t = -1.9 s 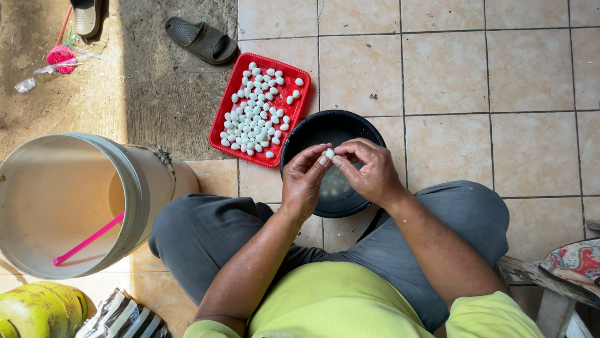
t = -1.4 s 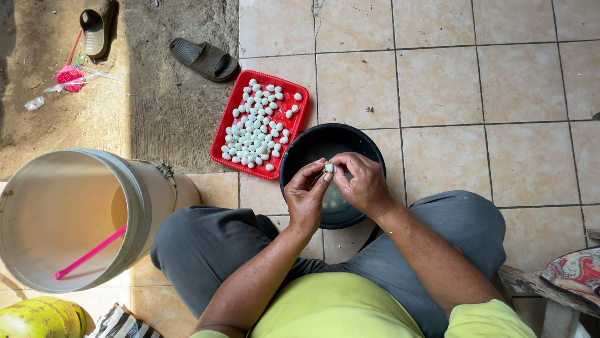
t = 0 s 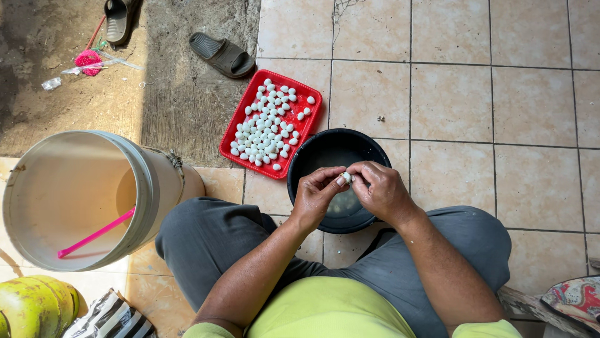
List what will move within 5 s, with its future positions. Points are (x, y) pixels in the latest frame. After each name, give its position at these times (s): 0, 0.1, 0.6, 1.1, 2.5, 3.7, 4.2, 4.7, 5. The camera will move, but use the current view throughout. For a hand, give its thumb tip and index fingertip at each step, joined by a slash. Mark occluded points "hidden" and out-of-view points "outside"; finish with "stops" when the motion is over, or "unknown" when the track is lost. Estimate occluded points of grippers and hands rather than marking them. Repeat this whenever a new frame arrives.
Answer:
small quail egg: (346, 177) (348, 178) (334, 184) (334, 179) (329, 179) (334, 182) (332, 177) (332, 181) (336, 183)
left hand: (342, 178)/(347, 170) (344, 178)/(350, 170) (331, 181)/(336, 175) (332, 184)/(331, 173) (327, 179)/(332, 168) (334, 183)/(335, 173) (330, 176)/(336, 169) (333, 181)/(339, 169) (335, 184)/(343, 174)
right hand: (354, 175)/(352, 170) (356, 174)/(355, 169) (350, 177)/(348, 173) (340, 176)/(339, 170) (341, 186)/(342, 179) (343, 177)/(338, 169) (341, 180)/(337, 173) (343, 181)/(339, 173) (347, 181)/(345, 174)

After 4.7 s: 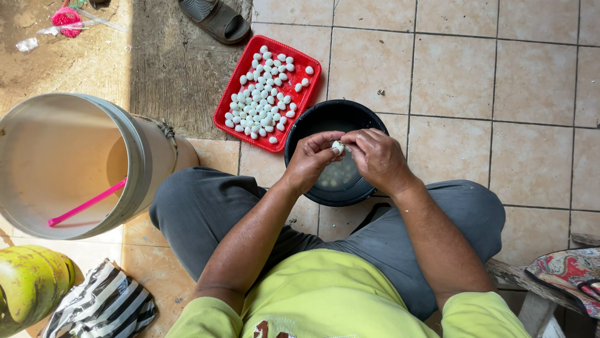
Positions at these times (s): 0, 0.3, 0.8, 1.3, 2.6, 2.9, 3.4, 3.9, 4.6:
small quail egg: (337, 147) (341, 150) (300, 128) hidden hidden hidden hidden hidden hidden
left hand: (338, 149)/(345, 136) (340, 152)/(348, 141) (303, 110)/(308, 110) (261, 70)/(256, 69) (335, 174)/(347, 158) (345, 177)/(347, 161) (349, 168)/(349, 156) (346, 163)/(346, 155) (344, 155)/(344, 149)
right hand: (350, 147)/(346, 138) (353, 147)/(352, 140) (345, 154)/(348, 155) (334, 140)/(331, 137) (318, 180)/(311, 160) (309, 185)/(301, 163) (305, 186)/(303, 160) (302, 180)/(304, 153) (303, 163)/(299, 153)

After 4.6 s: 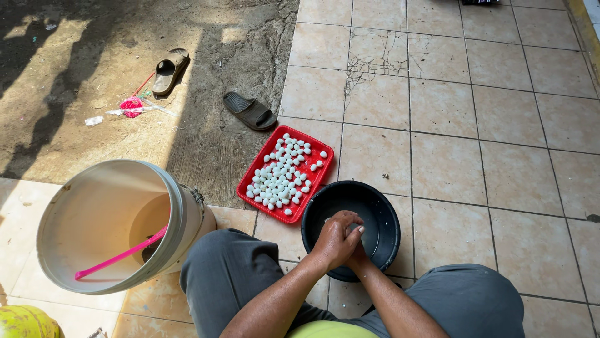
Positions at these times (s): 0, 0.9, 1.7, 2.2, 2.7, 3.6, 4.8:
small quail egg: hidden (353, 207) (351, 214) (357, 222) stops
left hand: (360, 229)/(360, 223) (350, 210)/(353, 201) (352, 219)/(351, 208) (353, 226)/(356, 215) (349, 222)/(353, 211) (352, 220)/(356, 210) (356, 224)/(357, 214)
right hand: (319, 235)/(315, 227) (363, 210)/(359, 209) (360, 217)/(361, 208) (363, 221)/(366, 216) (368, 222)/(366, 213) (370, 216)/(371, 211) (364, 218)/(364, 211)

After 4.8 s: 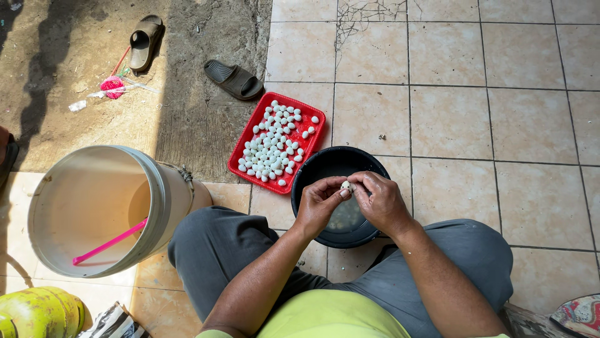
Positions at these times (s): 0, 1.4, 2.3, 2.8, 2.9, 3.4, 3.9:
small quail egg: (346, 188) (343, 182) (334, 174) (344, 185) (345, 187) (348, 191) (339, 181)
left hand: (346, 191)/(349, 180) (346, 187)/(344, 176) (328, 176)/(334, 164) (338, 190)/(344, 178) (338, 190)/(345, 180) (345, 193)/(350, 183) (335, 185)/(338, 174)
right hand: (353, 185)/(352, 177) (351, 181)/(351, 174) (367, 177)/(360, 173) (349, 186)/(349, 179) (350, 185)/(350, 179) (356, 184)/(354, 177) (361, 180)/(356, 174)

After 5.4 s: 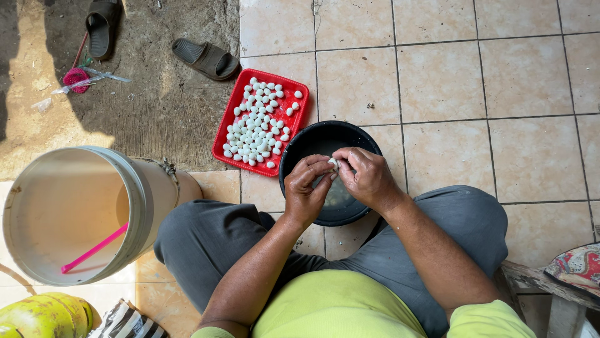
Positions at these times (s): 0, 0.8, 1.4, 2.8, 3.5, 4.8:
small quail egg: (333, 164) (321, 159) (329, 161) (329, 162) (333, 166) (333, 168)
left hand: (333, 174)/(335, 165) (312, 160)/(316, 151) (326, 170)/(321, 159) (322, 161)/(329, 154) (328, 168)/(329, 160) (334, 171)/(336, 161)
right hand: (339, 161)/(338, 153) (354, 150)/(349, 146) (338, 161)/(336, 153) (336, 167)/(335, 160) (341, 164)/(338, 156) (341, 165)/(339, 158)

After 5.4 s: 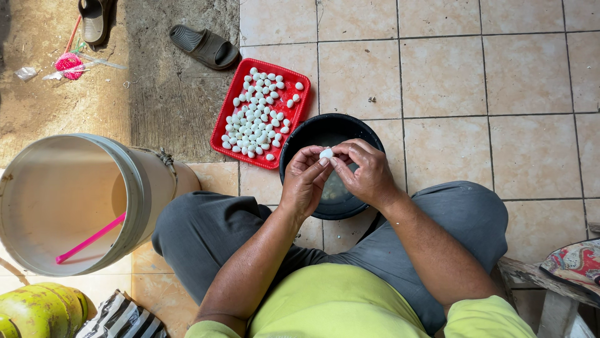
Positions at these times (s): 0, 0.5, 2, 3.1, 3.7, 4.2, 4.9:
small quail egg: (326, 155) (332, 159) (315, 141) hidden hidden hidden hidden
left hand: (324, 159)/(321, 150) (329, 164)/(325, 155) (305, 139)/(313, 137) (326, 165)/(327, 154) (327, 172)/(327, 167) (332, 180)/(331, 167) (344, 177)/(342, 168)
right hand: (333, 159)/(334, 150) (343, 154)/(342, 147) (329, 133)/(327, 129) (327, 165)/(325, 158) (335, 169)/(332, 167) (323, 176)/(317, 170) (310, 202)/(304, 182)

